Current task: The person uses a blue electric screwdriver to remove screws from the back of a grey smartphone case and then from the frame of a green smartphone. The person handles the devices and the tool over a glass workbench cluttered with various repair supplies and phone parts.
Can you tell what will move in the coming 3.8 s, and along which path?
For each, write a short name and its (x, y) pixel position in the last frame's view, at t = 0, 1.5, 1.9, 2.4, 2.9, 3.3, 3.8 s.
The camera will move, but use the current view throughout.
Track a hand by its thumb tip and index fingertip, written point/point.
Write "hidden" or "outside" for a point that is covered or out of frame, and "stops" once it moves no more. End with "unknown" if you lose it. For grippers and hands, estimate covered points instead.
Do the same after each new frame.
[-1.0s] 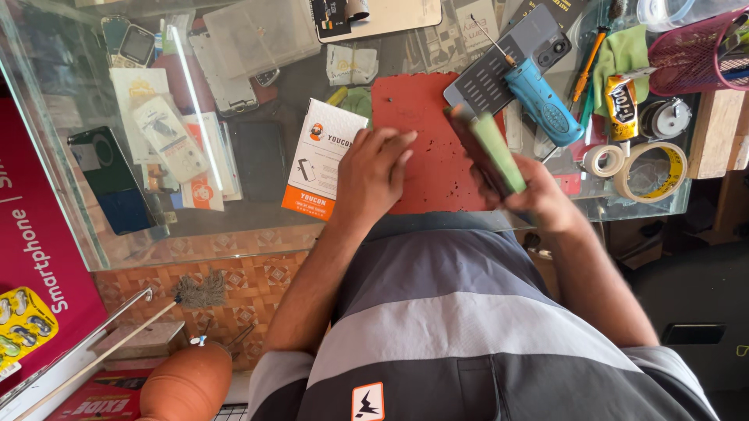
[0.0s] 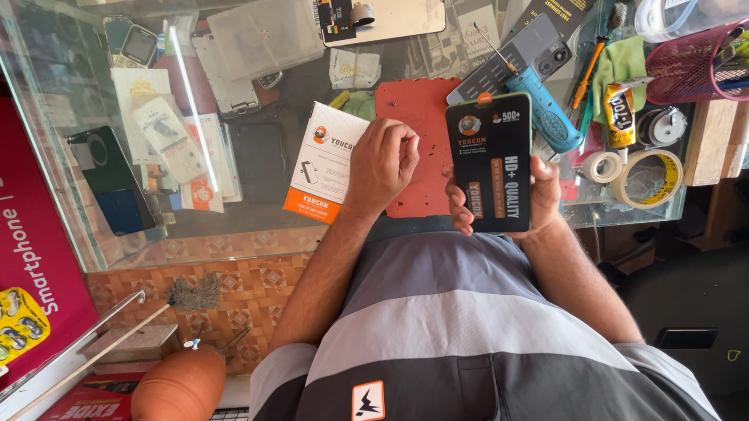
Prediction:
green smartphone with open back: (490, 164) (438, 163) stops
small orange screwdriver: (589, 70) (589, 70) (594, 56) (605, 75) (441, 197) (427, 207) (423, 209)
left hand: (417, 136)/(408, 135) (364, 159)/(342, 145) (379, 165)/(355, 152) (386, 182)/(370, 170) (410, 195)/(378, 185) (407, 204)/(376, 192) (403, 202)/(370, 193)
right hand: (546, 160)/(452, 173) (431, 197)/(439, 132) (581, 77)/(605, 75) (599, 63)/(597, 50) (438, 200)/(476, 193) (427, 206)/(461, 203) (421, 207)/(454, 205)

